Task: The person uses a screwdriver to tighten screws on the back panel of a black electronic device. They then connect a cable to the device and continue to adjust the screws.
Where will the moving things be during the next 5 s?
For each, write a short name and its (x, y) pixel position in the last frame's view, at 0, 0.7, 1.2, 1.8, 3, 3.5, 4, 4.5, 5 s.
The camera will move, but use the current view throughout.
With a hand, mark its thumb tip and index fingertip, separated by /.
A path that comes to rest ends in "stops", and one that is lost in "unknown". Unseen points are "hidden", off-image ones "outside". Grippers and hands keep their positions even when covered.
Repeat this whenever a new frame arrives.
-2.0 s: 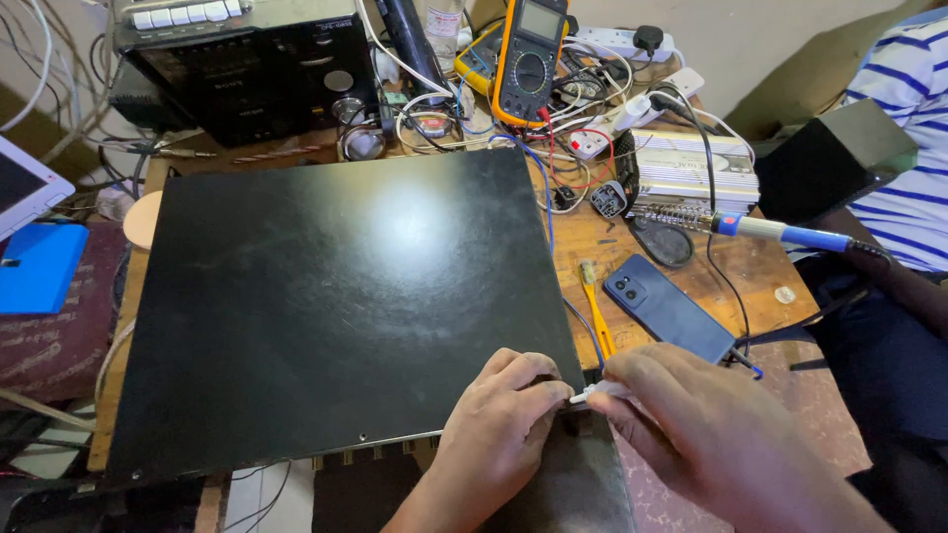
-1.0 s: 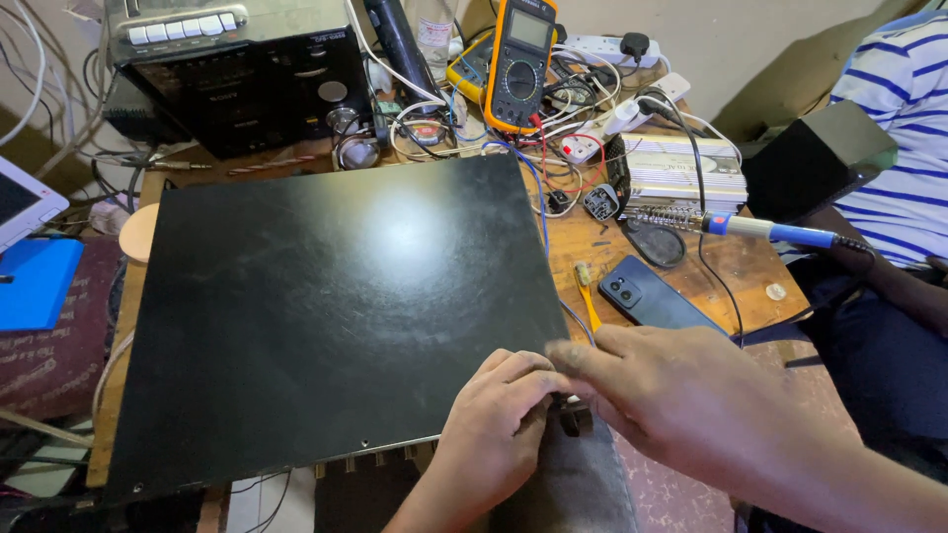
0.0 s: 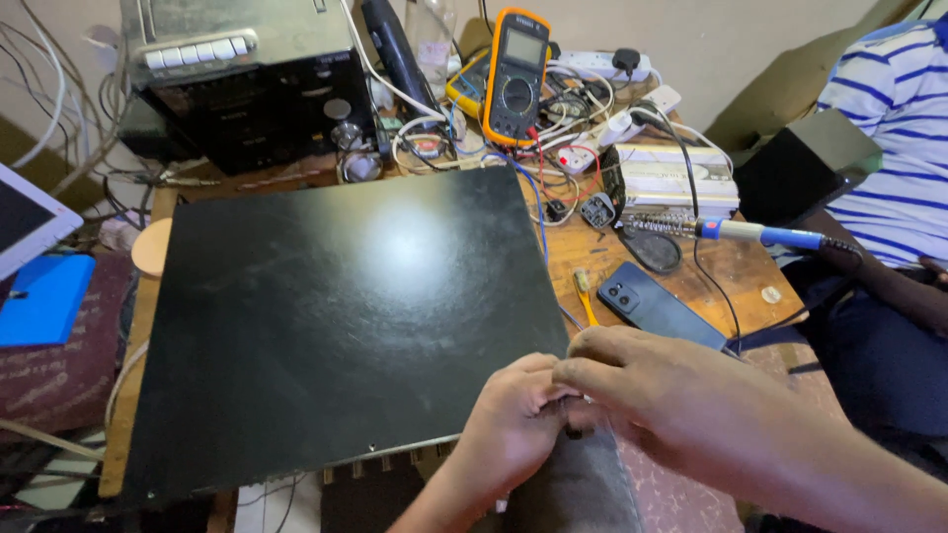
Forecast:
clear-handled tester screwdriver: hidden (591, 400) (615, 383) (612, 380) hidden hidden hidden hidden (553, 194)
left hand: (595, 408)/(599, 404) (569, 405)/(583, 414) (603, 414)/(586, 402) (601, 395)/(583, 405) (533, 420)/(561, 413) (537, 424)/(559, 409) (531, 424)/(560, 409) (538, 422)/(561, 410) (522, 414)/(550, 395)
right hand: (606, 419)/(555, 397) (597, 441)/(545, 386) (597, 405)/(590, 384) (606, 389)/(592, 395) (562, 203)/(548, 183) (548, 218)/(541, 209) (547, 214)/(542, 210) (554, 221)/(540, 205) (551, 208)/(560, 207)

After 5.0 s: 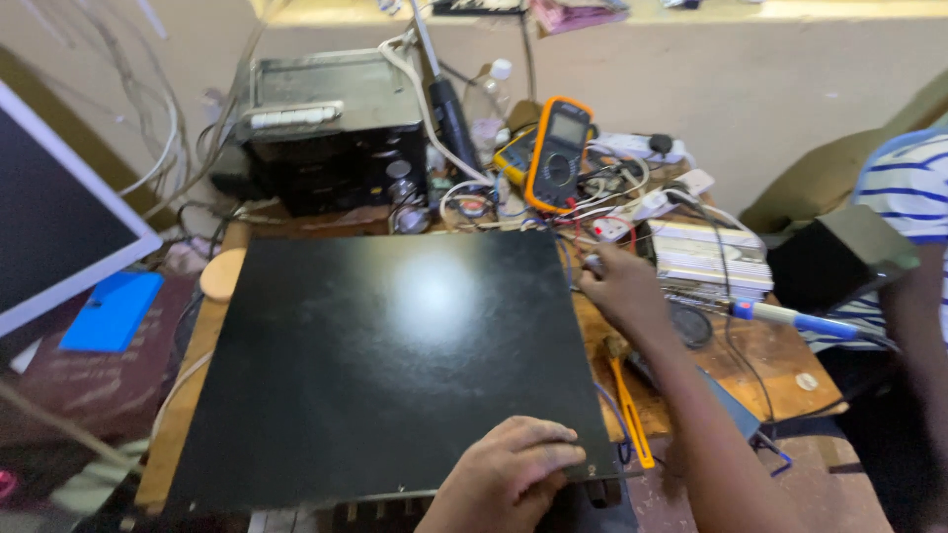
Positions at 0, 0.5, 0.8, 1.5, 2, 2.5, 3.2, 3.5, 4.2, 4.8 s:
clear-handled tester screwdriver: (592, 262) (521, 507) (411, 492) (422, 484) (420, 486) (415, 501) (412, 496) (412, 486) (519, 452) (503, 446)
left hand: (555, 473)/(585, 457) outside/(488, 524) outside/(377, 528) (374, 509)/(385, 491) (372, 511)/(383, 488) (374, 508)/(384, 486) (377, 509)/(389, 482) (376, 506)/(387, 483) (400, 497)/(403, 486) (388, 491)/(402, 483)
right hand: (590, 275)/(599, 275) (481, 517)/(476, 509) (422, 505)/(392, 487) (409, 492)/(398, 489) (418, 494)/(400, 490) (416, 495)/(407, 485) (400, 488)/(422, 487) (393, 489)/(413, 484) (499, 407)/(484, 424) (501, 455)/(500, 419)

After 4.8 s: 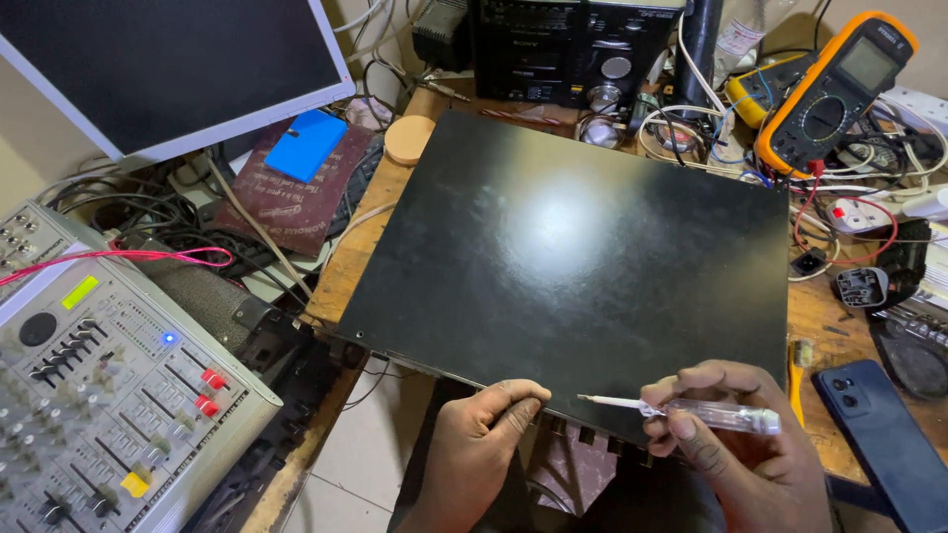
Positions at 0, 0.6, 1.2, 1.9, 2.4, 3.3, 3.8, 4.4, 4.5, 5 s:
clear-handled tester screwdriver: (684, 412) (629, 410) (594, 401) (570, 380) (657, 372) (731, 411) (723, 418) (606, 404) (601, 397) (593, 392)
left hand: (538, 401)/(552, 399) (539, 403)/(549, 395) (537, 405)/(548, 393) (517, 402)/(538, 393) (536, 404)/(540, 397) (491, 427)/(538, 397) (513, 417)/(544, 396) (541, 404)/(552, 401) stops
right hand: (681, 420)/(689, 384) (616, 423)/(636, 397) (584, 413)/(581, 395) (554, 392)/(614, 392) (655, 363)/(673, 371) (749, 416)/(768, 399) (744, 423)/(752, 405) (610, 415)/(608, 365) (606, 410)/(600, 359) (603, 400)/(575, 339)

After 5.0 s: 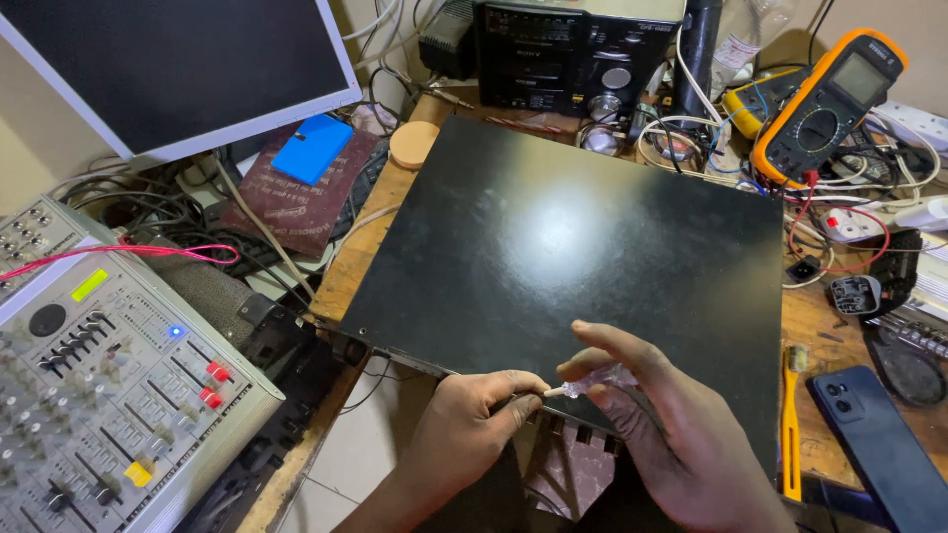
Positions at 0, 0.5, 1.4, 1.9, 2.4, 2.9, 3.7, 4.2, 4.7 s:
clear-handled tester screwdriver: (591, 383) (572, 375) (557, 381) (541, 381) (610, 381) (695, 416) (585, 465) (705, 441) (816, 419)
left hand: (539, 400)/(550, 406) (537, 399)/(554, 397) (536, 400)/(556, 395) (534, 400)/(553, 397) (540, 412)/(548, 396) (432, 403)/(439, 400) (517, 446)/(550, 408) (504, 451)/(520, 448) (331, 326)/(353, 279)
right hand: (601, 391)/(574, 333) (550, 393)/(548, 361) (530, 408)/(559, 375) (534, 387)/(531, 384) (603, 377)/(612, 358) (717, 396)/(726, 375) (536, 458)/(543, 432) (579, 449)/(581, 454) (798, 400)/(783, 379)

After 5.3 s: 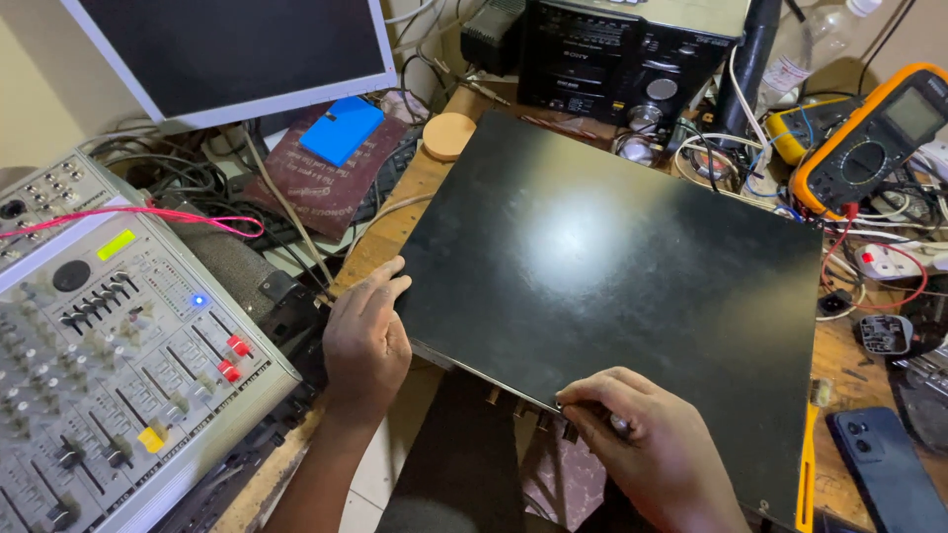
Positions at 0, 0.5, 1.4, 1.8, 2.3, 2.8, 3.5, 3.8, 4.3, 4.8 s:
clear-handled tester screwdriver: (619, 425) hidden hidden hidden hidden hidden (651, 459) (741, 467) (750, 469) (751, 471)
small dark screw: (558, 404) hidden hidden hidden hidden hidden (583, 422) hidden hidden hidden
left hand: (376, 298)/(410, 280) (375, 300)/(409, 283) (376, 297)/(411, 283) (377, 298)/(412, 285) (379, 300)/(414, 283) (377, 301)/(411, 284) (583, 427)/(577, 419) (542, 398)/(549, 407) (541, 411)/(565, 406) (573, 407)/(578, 394)
right hand: (566, 413)/(563, 412) (568, 414)/(553, 401) (559, 411)/(570, 415) (558, 409)/(579, 419) (560, 413)/(569, 428) (565, 410)/(570, 407) (594, 430)/(592, 432) (707, 416)/(667, 400) (728, 401)/(691, 396) (728, 407)/(692, 402)

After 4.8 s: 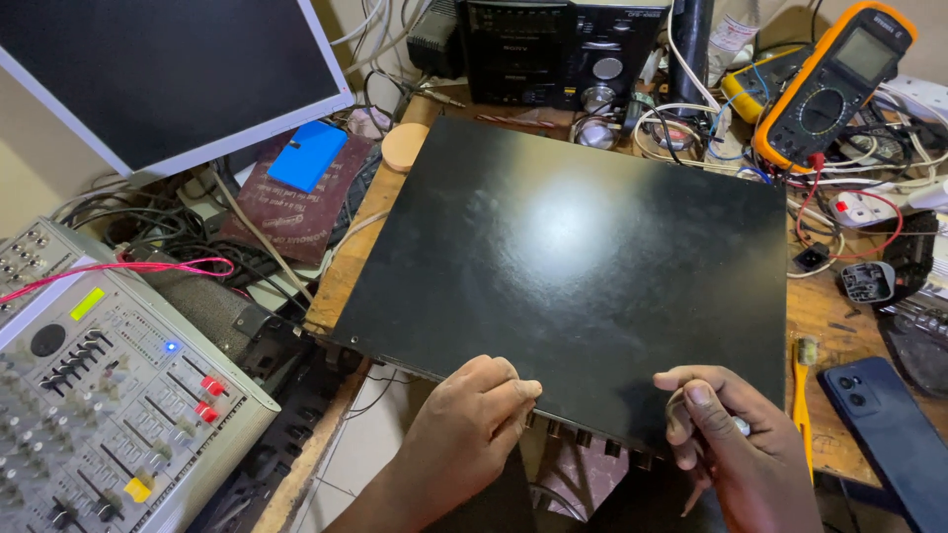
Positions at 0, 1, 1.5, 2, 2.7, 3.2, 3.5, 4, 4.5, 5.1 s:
clear-handled tester screwdriver: (720, 446) (697, 474) (683, 455) (603, 398) (554, 388) (551, 382) (581, 386) (707, 393) (698, 376) (597, 391)
left hand: (534, 404)/(539, 391) (531, 399)/(542, 402) (529, 401)/(540, 402) (527, 398)/(532, 410) (527, 399)/(528, 410) (529, 400)/(514, 416) (531, 408)/(527, 414) (527, 394)/(536, 402) stops
right hand: (691, 384)/(658, 383) (737, 373)/(672, 379) (731, 373)/(685, 375) (584, 404)/(607, 353) (560, 418)/(532, 389) (531, 387)/(576, 390) (563, 388)/(584, 376) (729, 365)/(734, 372) (723, 366)/(738, 356) (598, 403)/(613, 351)

